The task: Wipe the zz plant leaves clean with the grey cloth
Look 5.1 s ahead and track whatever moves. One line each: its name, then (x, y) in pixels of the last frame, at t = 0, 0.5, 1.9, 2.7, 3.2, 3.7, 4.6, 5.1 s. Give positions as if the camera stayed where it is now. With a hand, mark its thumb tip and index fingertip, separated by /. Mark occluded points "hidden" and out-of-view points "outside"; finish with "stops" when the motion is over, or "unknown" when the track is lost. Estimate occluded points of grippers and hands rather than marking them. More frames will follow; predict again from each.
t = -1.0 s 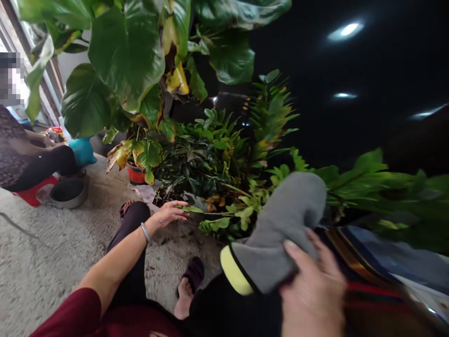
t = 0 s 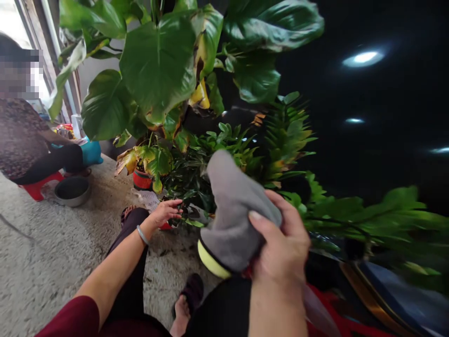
grey cloth with yellow underside: (235, 215) (221, 250) (169, 245) (197, 212) (216, 225) (212, 234) (190, 215) (174, 203)
left hand: (179, 213)/(183, 203) (176, 215)/(179, 204) (172, 229)/(166, 217) (211, 200)/(202, 190) (222, 222)/(218, 204) (219, 234)/(219, 214) (197, 214)/(195, 197) (179, 196)/(176, 188)
right hand: (242, 211)/(252, 195) (217, 220)/(219, 204) (233, 241)/(232, 243) (223, 202)/(225, 209) (222, 217)/(226, 222) unknown

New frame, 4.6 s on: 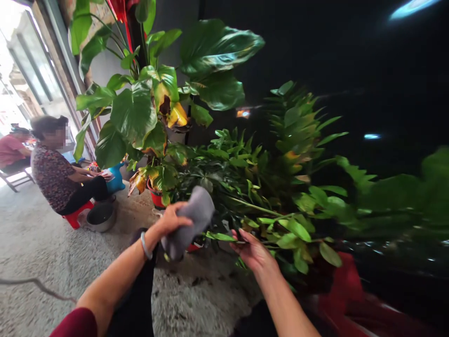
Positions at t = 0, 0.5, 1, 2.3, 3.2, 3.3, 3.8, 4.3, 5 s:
grey cloth with yellow underside: (188, 222) (174, 213) (175, 188) (204, 242) (191, 189) (201, 209) (194, 192) (163, 182) (165, 210)
left hand: (192, 220)/(192, 205) (177, 206)/(175, 199) (177, 187)/(172, 178) (206, 237)/(208, 222) (194, 192)/(193, 180) (202, 212)/(201, 197) (196, 198)/(194, 183) (165, 182)/(161, 173) (170, 204)/(167, 198)

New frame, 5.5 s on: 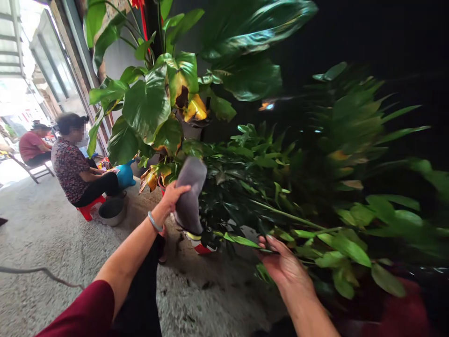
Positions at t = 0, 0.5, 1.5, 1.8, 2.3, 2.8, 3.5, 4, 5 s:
grey cloth with yellow underside: (189, 195) (187, 186) (220, 238) (222, 195) (223, 187) (216, 195) (221, 205) (194, 189) (181, 196)
left hand: (190, 191)/(186, 186) (186, 185)/(183, 177) (213, 238)/(219, 223) (225, 195)/(221, 183) (228, 191)/(224, 175) (219, 200)/(218, 182) (222, 208)/(222, 192) (198, 189)/(195, 179) (183, 191)/(179, 181)

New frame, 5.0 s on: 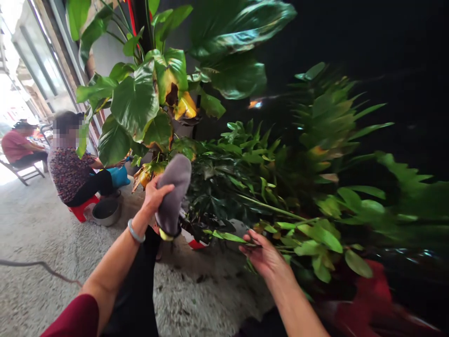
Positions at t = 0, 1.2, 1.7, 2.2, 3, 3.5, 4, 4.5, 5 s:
grey cloth with yellow underside: (173, 195) (203, 181) (228, 204) (212, 224) (208, 196) (172, 180) (173, 180) (176, 219) (209, 243)
left hand: (174, 190)/(170, 180) (201, 183)/(200, 166) (226, 205)/(230, 187) (213, 221)/(218, 204) (209, 199)/(208, 183) (172, 178)/(169, 171) (171, 178)/(167, 168) (175, 204)/(172, 198) (216, 239)/(220, 223)

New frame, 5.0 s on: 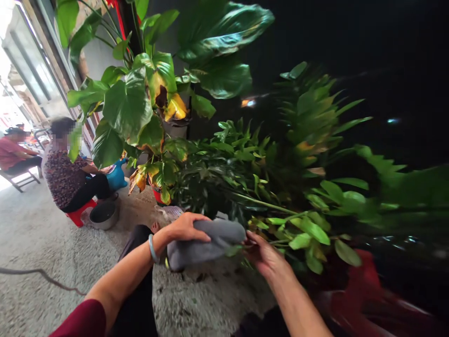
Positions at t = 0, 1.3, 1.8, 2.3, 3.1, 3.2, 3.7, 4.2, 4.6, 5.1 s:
grey cloth with yellow underside: (205, 242) (208, 230) (195, 234) (200, 247) (177, 173) (174, 166) (175, 173) (210, 213) (197, 236) (208, 198)
left hand: (211, 237)/(215, 221) (211, 227)/(218, 213) (198, 231)/(205, 218) (204, 249)/(209, 232) unknown

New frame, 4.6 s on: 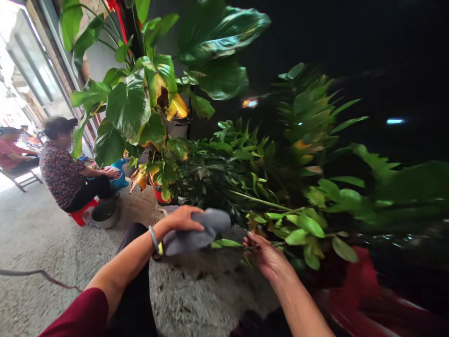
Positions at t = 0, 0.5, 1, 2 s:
grey cloth with yellow underside: (196, 232) (207, 196) (195, 168) (181, 228)
left hand: (205, 228)/(209, 215) (205, 200)/(206, 185) (188, 176)/(184, 163) (186, 218)/(183, 206)

